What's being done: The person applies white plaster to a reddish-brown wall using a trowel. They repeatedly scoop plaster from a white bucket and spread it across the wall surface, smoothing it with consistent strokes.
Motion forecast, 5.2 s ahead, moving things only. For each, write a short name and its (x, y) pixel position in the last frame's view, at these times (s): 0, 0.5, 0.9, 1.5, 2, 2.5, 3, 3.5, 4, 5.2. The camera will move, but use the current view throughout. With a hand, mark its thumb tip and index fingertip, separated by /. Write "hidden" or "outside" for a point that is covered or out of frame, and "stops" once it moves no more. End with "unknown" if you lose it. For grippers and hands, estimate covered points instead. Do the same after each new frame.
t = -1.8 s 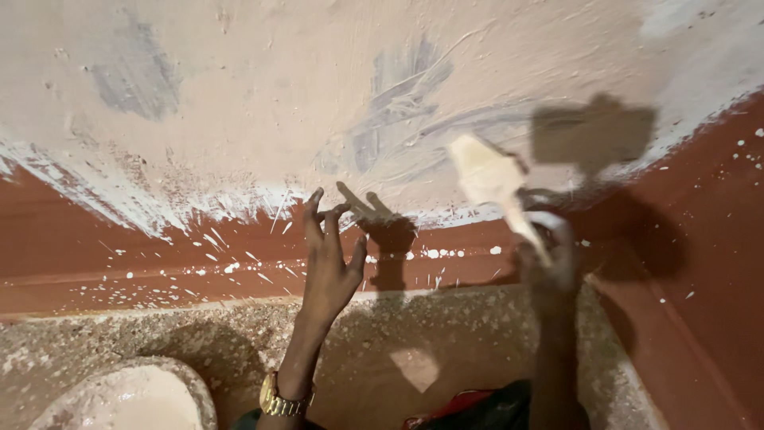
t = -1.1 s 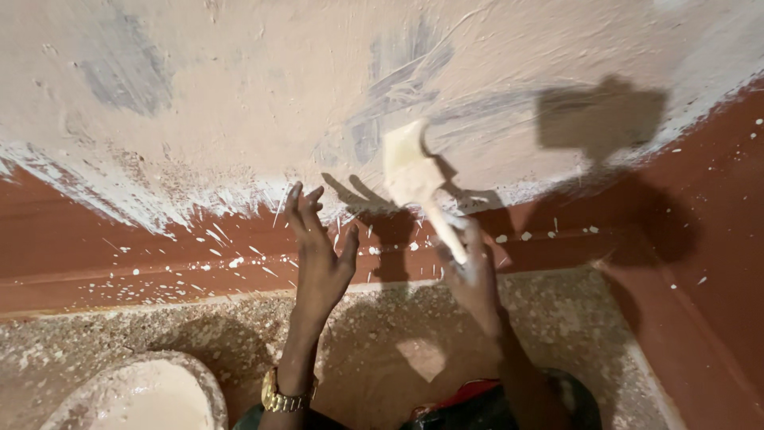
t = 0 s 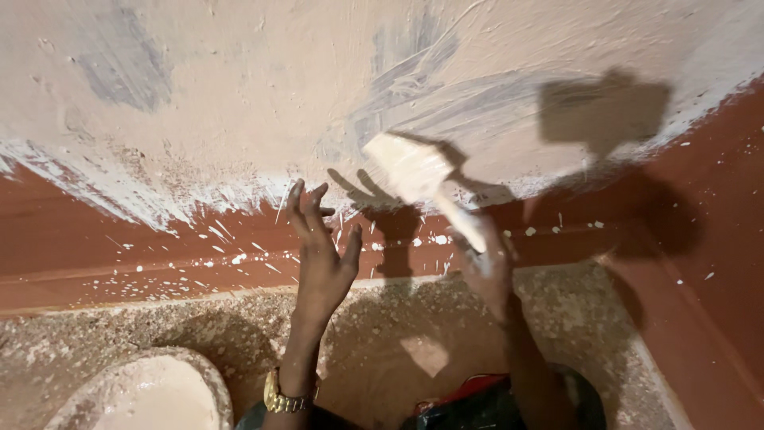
plaster-coated wide paintbrush: (426, 180) (723, 163) (460, 171) (691, 156) (427, 195) (647, 146) (424, 201) (682, 150) (410, 199) (527, 138)
left hand: (357, 225)/(315, 182) (358, 226)/(319, 182) (385, 240)/(352, 190) (381, 237)/(349, 181) (372, 235)/(341, 186) (378, 237)/(355, 192) (369, 238)/(325, 187) (380, 244)/(331, 189) (378, 242)/(330, 187) (380, 238)/(335, 185)
right hand: (452, 227)/(468, 212) (669, 202)/(688, 201) (487, 214)/(504, 199) (653, 204)/(667, 200) (467, 230)/(482, 216) (611, 209)/(630, 204) (474, 243)/(477, 218) (629, 218)/(658, 203) (454, 239)/(457, 219) (526, 199)/(544, 179)

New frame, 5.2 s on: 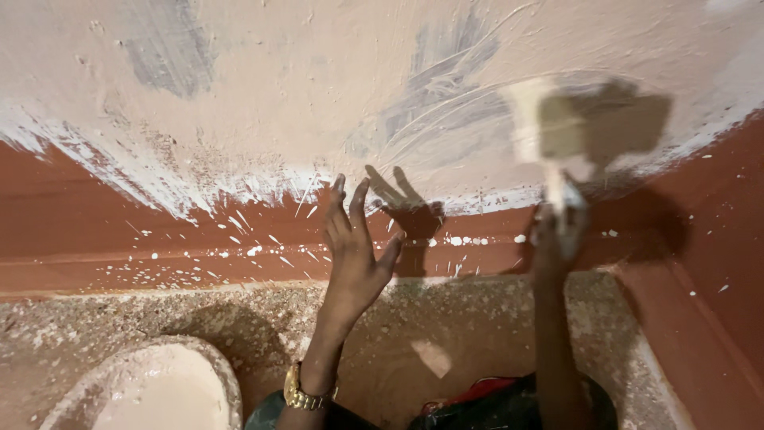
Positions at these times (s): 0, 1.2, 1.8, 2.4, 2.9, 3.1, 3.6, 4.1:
plaster-coated wide paintbrush: (549, 143) (638, 135) (414, 180) (569, 151) (449, 170) (526, 149) (512, 159) (556, 157)
left hand: (401, 235)/(360, 180) (399, 233)/(358, 180) (385, 227)/(346, 176) (399, 232)/(366, 179) (390, 228)/(354, 179) stops
right hand: (546, 204)/(564, 185) (602, 199)/(619, 174) (460, 225)/(462, 202) (555, 213)/(570, 188) (477, 235)/(481, 214) (532, 215)/(540, 197) (514, 224)/(527, 199) (586, 219)/(599, 197)

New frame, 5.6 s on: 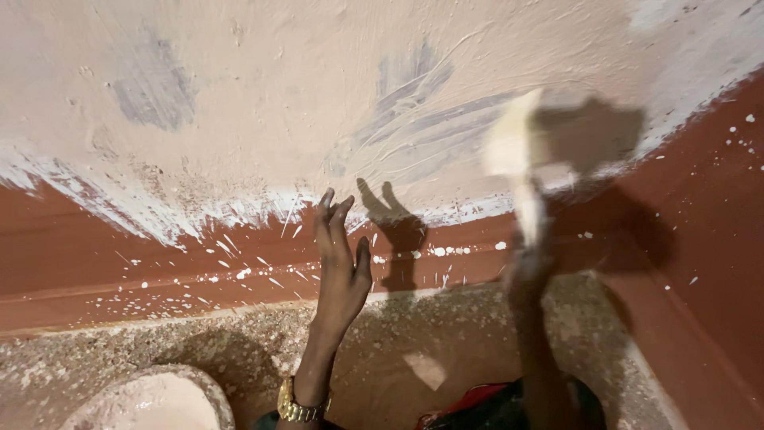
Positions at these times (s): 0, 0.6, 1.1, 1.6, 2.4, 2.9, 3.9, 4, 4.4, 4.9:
plaster-coated wide paintbrush: (518, 156) (579, 150) (445, 179) (599, 155) (527, 165) (432, 190) (409, 202) (394, 212) (557, 162) (398, 212)
left hand: (361, 241)/(348, 198) (363, 237)/(341, 200) (366, 237)/(344, 199) (366, 234)/(344, 196) (353, 237)/(316, 189) (345, 236)/(303, 188) (343, 234)/(301, 189) (343, 236)/(302, 190) (353, 238)/(316, 191) (351, 238)/(309, 192)
right hand: (517, 230)/(533, 208) (566, 220)/(588, 199) (476, 238)/(482, 217) (574, 219)/(595, 194) (528, 238)/(544, 213) (456, 258)/(466, 235) (445, 259)/(449, 236) (440, 266)/(443, 242) (526, 237)/(546, 217) (443, 264)/(447, 242)

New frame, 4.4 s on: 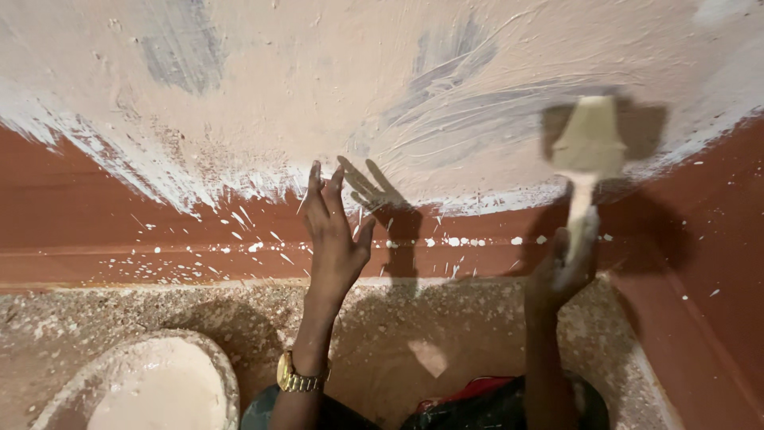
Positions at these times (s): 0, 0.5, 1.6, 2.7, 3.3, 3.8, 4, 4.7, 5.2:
plaster-coated wide paintbrush: (587, 159) (416, 198) (434, 190) (511, 166) (408, 204) (593, 161) (608, 166) (516, 166) (515, 167)
left hand: (370, 221)/(337, 169) (367, 221)/(329, 170) (373, 228)/(343, 169) (361, 222)/(348, 170) (355, 224)/(341, 169) (361, 221)/(344, 169) (367, 219)/(347, 169) stops
right hand: (546, 234)/(570, 216) (457, 254)/(463, 233) (465, 246)/(473, 226) (507, 233)/(523, 213) (443, 246)/(449, 225) (556, 225)/(574, 211) (564, 227)/(582, 214) (523, 223)/(542, 203) (510, 228)/(533, 210)

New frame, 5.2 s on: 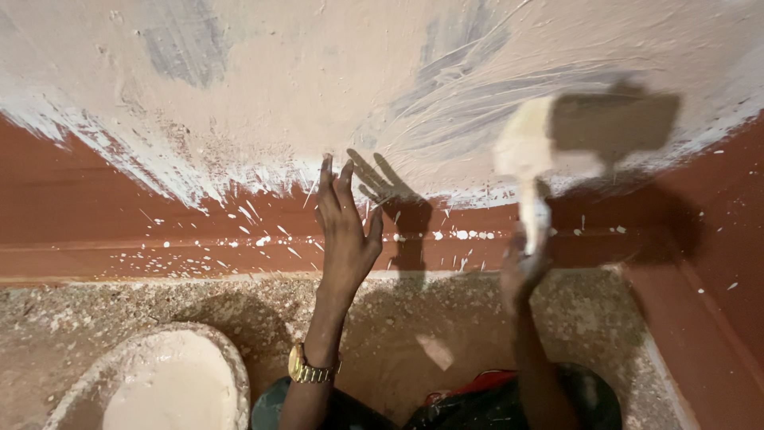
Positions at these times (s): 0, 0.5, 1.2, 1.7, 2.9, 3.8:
plaster-coated wide paintbrush: (525, 158) (442, 179) (651, 115) (434, 167) (499, 144) (497, 142)
right hand: (520, 221)/(544, 202) (476, 229)/(484, 208) (610, 192)/(641, 173) (482, 228)/(485, 198) (521, 212)/(538, 184) (524, 208)/(528, 183)

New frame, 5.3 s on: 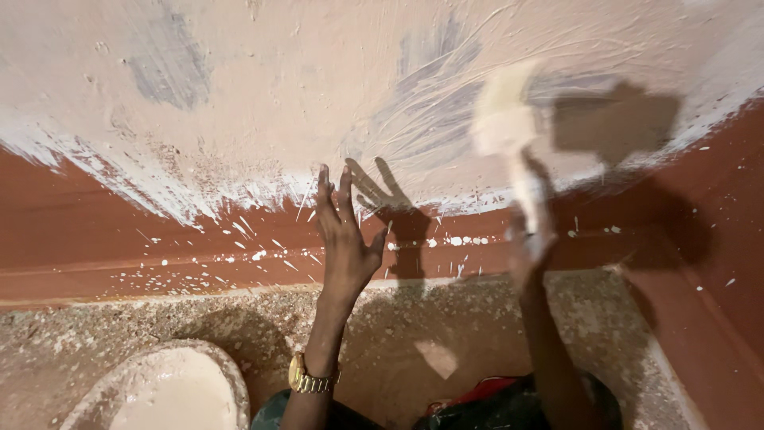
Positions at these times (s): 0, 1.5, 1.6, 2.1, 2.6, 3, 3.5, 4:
plaster-coated wide paintbrush: (507, 134) (563, 141) (630, 124) (425, 187) (645, 129) (425, 186) (598, 129) (421, 191)
left hand: (384, 231)/(344, 170) (389, 235)/(356, 173) (394, 238)/(365, 176) (374, 226)/(336, 172) (387, 232)/(353, 174) (377, 226)/(338, 173) (380, 230)/(341, 173) (369, 224)/(327, 172)
right hand: (511, 209)/(525, 185) (571, 212)/(586, 187) (608, 209)/(630, 187) (477, 233)/(476, 211) (594, 209)/(614, 187) (471, 233)/(471, 212) (599, 207)/(617, 187) (472, 230)/(474, 208)

